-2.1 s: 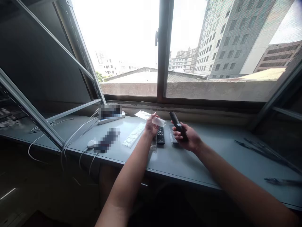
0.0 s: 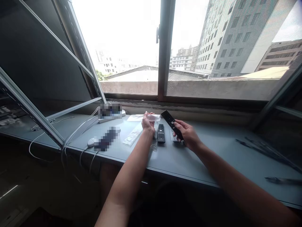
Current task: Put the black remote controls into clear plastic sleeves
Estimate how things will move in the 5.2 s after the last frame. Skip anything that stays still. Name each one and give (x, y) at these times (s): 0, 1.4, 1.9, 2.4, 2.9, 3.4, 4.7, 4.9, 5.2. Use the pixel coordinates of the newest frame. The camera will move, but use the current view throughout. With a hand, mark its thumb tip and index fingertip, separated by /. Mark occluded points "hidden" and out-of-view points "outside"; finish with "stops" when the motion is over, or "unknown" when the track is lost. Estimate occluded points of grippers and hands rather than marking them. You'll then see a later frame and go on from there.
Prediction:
black remote control: (172, 125) (161, 126) (162, 119) (160, 128) (166, 118) (160, 126) (158, 124) (165, 126) (166, 127)
clear plastic sleeve: (144, 118) (145, 113) (158, 110) (154, 118) (165, 115) (158, 124) (158, 125) (166, 128) (166, 129)
left hand: (147, 111)/(148, 113) (154, 111)/(153, 109) (167, 113)/(167, 111) (157, 112)/(157, 111) (171, 114)/(171, 114) (159, 112)/(159, 113) (153, 112)/(153, 110) (164, 112)/(165, 110) (166, 113)/(170, 112)
right hand: (173, 123)/(171, 122) (166, 130)/(168, 135) (168, 128)/(169, 132) (164, 133)/(166, 134) (168, 132)/(170, 129) (168, 134)/(171, 139) (176, 122)/(169, 126) (170, 125)/(166, 131) (163, 140)/(163, 142)

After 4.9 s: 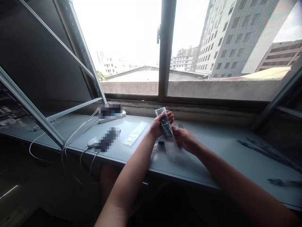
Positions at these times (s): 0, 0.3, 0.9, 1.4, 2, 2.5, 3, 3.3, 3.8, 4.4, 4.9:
black remote control: (166, 126) (167, 128) (170, 127) (174, 126) (173, 127) (168, 126) (167, 127) (169, 131) (169, 133) stops
clear plastic sleeve: (167, 129) (167, 129) (171, 126) (175, 125) (173, 126) (169, 124) (167, 125) (169, 130) (169, 131) stops
left hand: (164, 113)/(166, 111) (167, 113)/(170, 112) (172, 117)/(179, 120) (175, 118)/(184, 123) (175, 120)/(182, 123) (170, 117)/(174, 118) (170, 120)/(175, 119) (166, 114)/(169, 118) (166, 114)/(168, 115) (166, 116)/(167, 116) (165, 116)/(166, 116)
right hand: (170, 126)/(166, 132) (164, 141)/(164, 143) (168, 137)/(167, 142) (171, 133)/(170, 138) (174, 130)/(172, 133) (170, 133)/(169, 124) (170, 134)/(163, 131) (170, 134)/(165, 130) (173, 137)/(167, 136) (170, 145)/(165, 139) (164, 147)/(159, 140)

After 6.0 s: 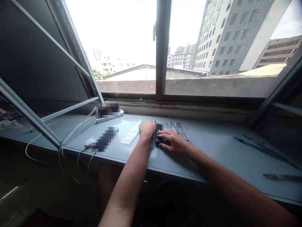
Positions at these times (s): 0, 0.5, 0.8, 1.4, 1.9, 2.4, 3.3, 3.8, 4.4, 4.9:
clear plastic sleeve: (132, 133) (168, 120) (162, 117) (160, 119) (161, 119) (161, 119) (161, 121) (162, 121) (164, 121) (165, 121)
left hand: (154, 120)/(151, 124) (171, 114)/(164, 103) (159, 109)/(156, 102) (167, 114)/(171, 117) (162, 111)/(167, 113) (163, 113)/(168, 113) (164, 115)/(169, 115) (164, 115)/(171, 116) (165, 115)/(173, 116) (167, 115)/(174, 118)
right hand: (160, 145)/(155, 138) (165, 130)/(173, 114) (166, 130)/(167, 130) (174, 124)/(168, 121) (170, 127)/(164, 122) (171, 127)/(166, 121) (170, 128)/(165, 122) (172, 127)/(168, 118) (171, 127)/(167, 121) (168, 130)/(163, 126)

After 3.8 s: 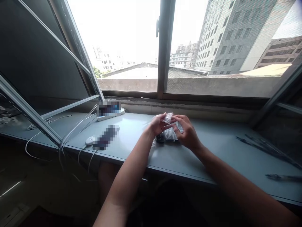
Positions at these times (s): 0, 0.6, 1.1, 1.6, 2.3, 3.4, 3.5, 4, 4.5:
clear plastic sleeve: (165, 120) (166, 120) (168, 120) (168, 121) (159, 118) (160, 118) (158, 118) (151, 120) (156, 118)
left hand: (166, 114)/(172, 115) (167, 114)/(174, 115) (169, 114)/(176, 117) (166, 112)/(172, 113) (158, 111)/(158, 109) (166, 111)/(163, 111) (161, 110)/(159, 111) (147, 110)/(145, 112) (155, 109)/(155, 110)
right hand: (174, 126)/(170, 117) (173, 126)/(169, 120) (170, 129)/(165, 125) (167, 134)/(163, 123) (164, 137)/(162, 122) (163, 140)/(160, 123) stops

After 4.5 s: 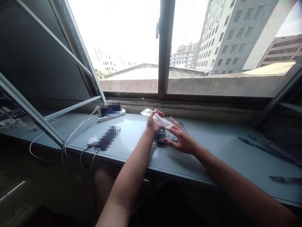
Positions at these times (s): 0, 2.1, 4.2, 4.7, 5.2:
black remote control: (161, 134) (167, 130) (176, 118) stops
clear plastic sleeve: (157, 119) hidden hidden (148, 119) (148, 119)
right hand: (164, 140)/(161, 126) (163, 133)/(158, 127) (176, 116)/(172, 118) stops

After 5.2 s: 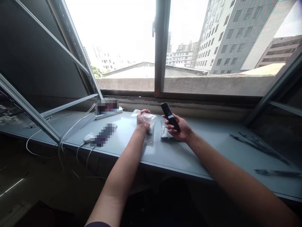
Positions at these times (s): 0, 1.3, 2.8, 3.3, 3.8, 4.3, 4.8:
black remote control: (170, 117) (166, 121) (156, 123) (157, 123) (155, 122) (154, 117) (154, 116)
clear plastic sleeve: (144, 117) (143, 117) (138, 111) (147, 110) (146, 110) (149, 111) (151, 112)
left hand: (145, 110)/(144, 110) (143, 111)/(141, 111) (145, 106)/(143, 109) (155, 107)/(153, 109) (152, 106)/(150, 107) (156, 107)/(155, 108) (158, 108)/(159, 108)
right hand: (171, 114)/(165, 116) (163, 118)/(163, 118) (157, 127)/(163, 132) (157, 125)/(162, 131) (157, 127)/(161, 134) (156, 127)/(158, 124) (157, 126)/(160, 129)

